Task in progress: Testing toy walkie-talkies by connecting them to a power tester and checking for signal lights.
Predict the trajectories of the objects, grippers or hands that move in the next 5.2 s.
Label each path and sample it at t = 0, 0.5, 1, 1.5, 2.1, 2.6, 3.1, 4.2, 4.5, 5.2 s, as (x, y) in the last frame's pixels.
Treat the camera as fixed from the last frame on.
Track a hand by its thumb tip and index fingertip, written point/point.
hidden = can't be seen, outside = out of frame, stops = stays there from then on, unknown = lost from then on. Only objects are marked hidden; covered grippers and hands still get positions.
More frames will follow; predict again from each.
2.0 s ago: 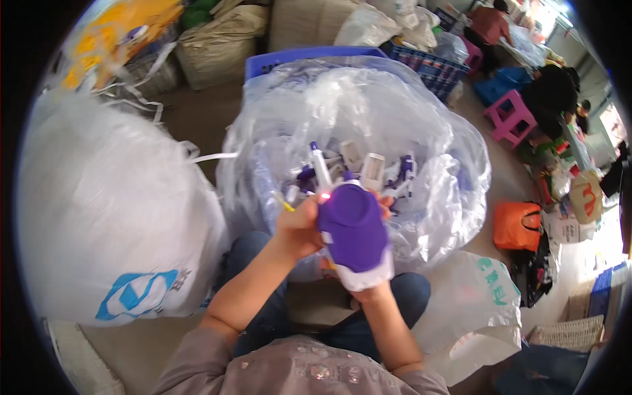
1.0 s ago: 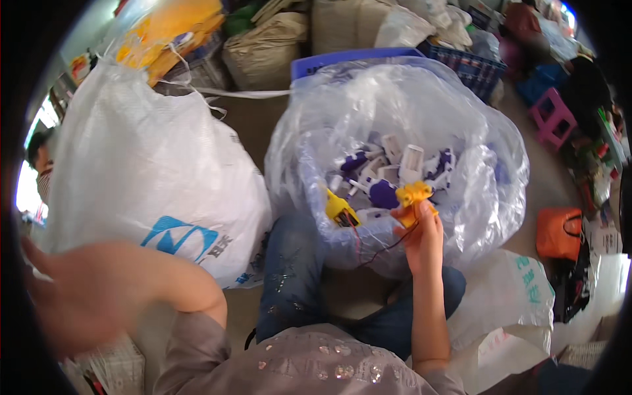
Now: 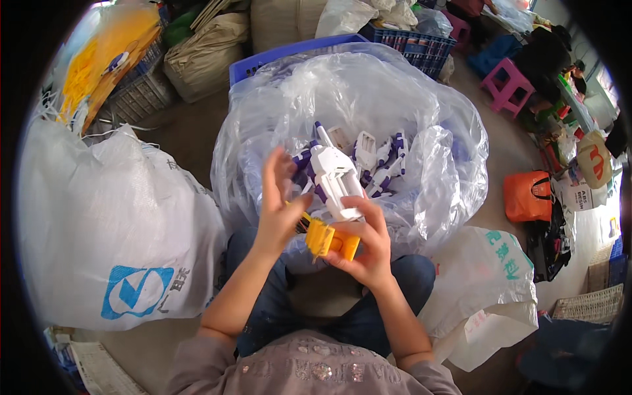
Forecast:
yellow wired tester plug: (331, 240) (350, 234) (308, 238) (299, 221) (297, 241) (296, 261) hidden (327, 184) (335, 180) (404, 182)
purple and white toy walkie-talkie: (336, 181) (306, 207) (307, 212) (298, 219) (339, 243) (319, 244) (305, 243) hidden hidden hidden
purple and white toy walkie-talkie: (365, 152) (365, 152) (365, 152) (365, 152) (365, 152) (365, 152) (365, 152) (365, 152) (365, 152) (335, 177)
left hand: (303, 179)/(297, 152) (286, 175)/(324, 188) (296, 190)/(322, 200) (278, 196)/(303, 198) (283, 254)/(345, 202) (286, 250)/(328, 210) (263, 247)/(320, 201) unknown
right hand: (324, 255)/(336, 226) (353, 223)/(352, 222) (316, 226)/(317, 222) (303, 213)/(306, 207) (348, 231)/(328, 216) (328, 294)/(334, 247) (364, 264)/(360, 242) (333, 177)/(341, 178) (338, 167)/(339, 173) (404, 169)/(360, 148)

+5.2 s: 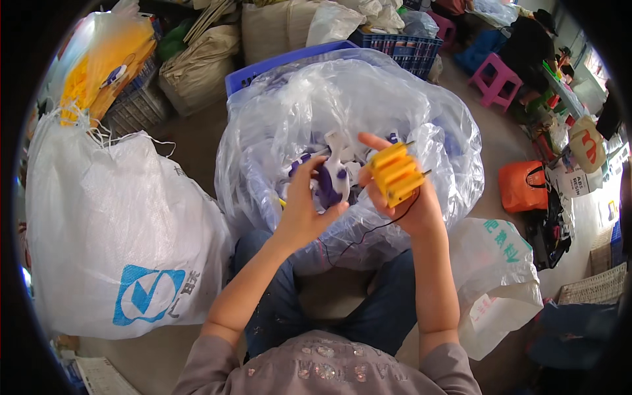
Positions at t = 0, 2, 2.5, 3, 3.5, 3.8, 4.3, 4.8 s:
yellow wired tester plug: (397, 174) (318, 208) (306, 209) (290, 211) (303, 221) (296, 208) (293, 207) hidden
purple and white toy walkie-talkie: (332, 180) (315, 218) (359, 198) (332, 220) (337, 240) (326, 219) (322, 216) (289, 185)
left hand: (338, 203)/(320, 163) (301, 184)/(318, 189) (290, 170)/(327, 166) (289, 186)/(321, 181) (317, 198)/(340, 204) (301, 180)/(335, 181) (287, 178)/(317, 175) (235, 164)/(290, 141)
right hand: (396, 162)/(354, 146) (317, 193)/(326, 198) (346, 183)/(330, 175) (340, 194)/(335, 174) (346, 181)/(341, 189) (361, 181)/(366, 163) (327, 218)/(336, 195) (333, 188)/(320, 180)

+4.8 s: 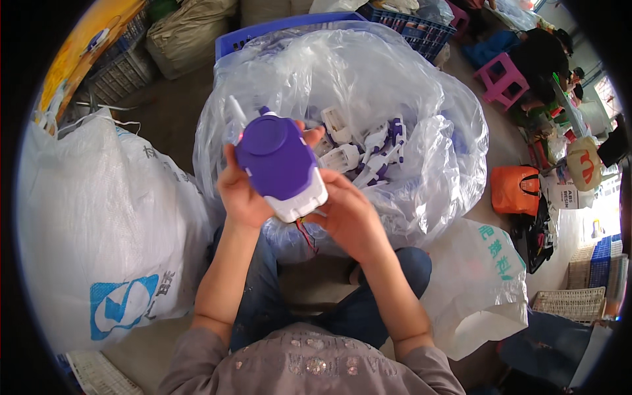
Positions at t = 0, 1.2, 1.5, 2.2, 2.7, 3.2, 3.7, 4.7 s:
yellow wired tester plug: hidden (334, 185) (327, 162) (330, 245) (306, 207) (309, 217) (301, 198) (294, 234)
purple and white toy walkie-talkie: hidden hidden (312, 144) (305, 227) (298, 196) (303, 195) (293, 197) (324, 220)
right hand: (339, 184)/(323, 171) (332, 185)/(339, 177) (335, 169)/(337, 154) (352, 260)/(326, 232) (319, 204)/(324, 192) (311, 200)/(320, 201) (294, 185)/(306, 186) (347, 270)/(383, 216)

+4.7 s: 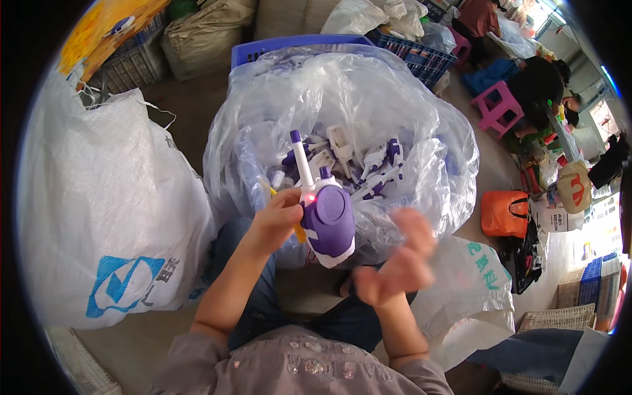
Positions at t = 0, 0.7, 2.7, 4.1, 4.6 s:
yellow wired tester plug: (299, 232) hidden (378, 166) (318, 211) (315, 199)
purple and white toy walkie-talkie: (328, 221) (300, 213) hidden hidden hidden
purple and white toy walkie-talkie: hidden hidden (395, 159) (317, 190) (306, 188)
left hand: (292, 209)/(322, 195) (245, 199)/(319, 175) (260, 215)/(261, 184) (308, 173)/(323, 181) (292, 174)/(309, 176)
right hand: (350, 260)/(382, 215) (372, 236)/(378, 212) (384, 159)/(379, 163) (324, 205)/(327, 197) (317, 192)/(322, 184)

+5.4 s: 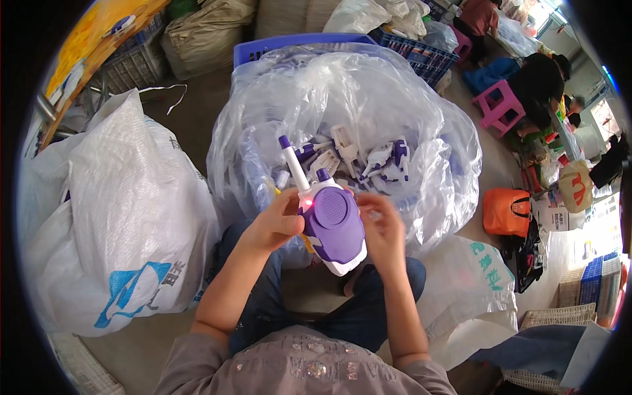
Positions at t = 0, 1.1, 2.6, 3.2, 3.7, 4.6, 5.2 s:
yellow wired tester plug: (308, 243) hidden hidden (389, 168) (324, 208) (319, 200) (316, 199)
purple and white toy walkie-talkie: (333, 226) (342, 221) (71, 218) stops
purple and white toy walkie-talkie: hidden hidden hidden (322, 176) (319, 193) (315, 197) (361, 179)
left hand: (300, 228)/(336, 198) (269, 217)/(346, 176) (274, 225)/(276, 193) (313, 131)/(341, 153) (323, 155)/(334, 173) (303, 166)/(317, 176) (323, 160)/(347, 147)
right hand: (370, 211)/(366, 200) (359, 238)/(337, 204) (310, 180)/(307, 173) (405, 148)/(379, 150) (335, 184)/(338, 192) (329, 176)/(331, 187) (366, 174)/(353, 162)

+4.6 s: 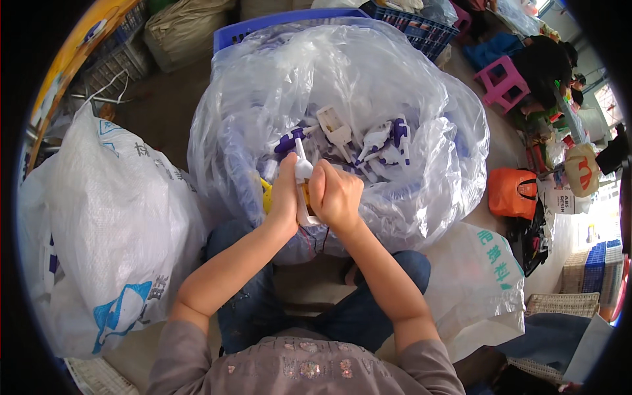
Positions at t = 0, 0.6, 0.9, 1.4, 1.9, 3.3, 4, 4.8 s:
yellow wired tester plug: (308, 196) (303, 197) (300, 197) (294, 193) hidden (285, 214) (282, 195) hidden
purple and white toy walkie-talkie: (306, 190) (354, 171) (325, 175) (319, 169) (319, 176) (322, 218) (315, 188) (297, 157)
left hand: (290, 156)/(307, 165) (304, 154)/(336, 133) (278, 161)/(319, 137) (295, 158)/(323, 137) (291, 172)/(326, 141) (307, 204)/(339, 194) (291, 162)/(325, 152) (234, 142)/(301, 112)
right hand: (319, 168)/(322, 179) (362, 163)/(346, 150) (339, 166)/(339, 152) (328, 214)/(339, 164) (413, 196)/(412, 160) (351, 172)/(339, 176) (335, 228)/(359, 188) (324, 185)/(297, 168)

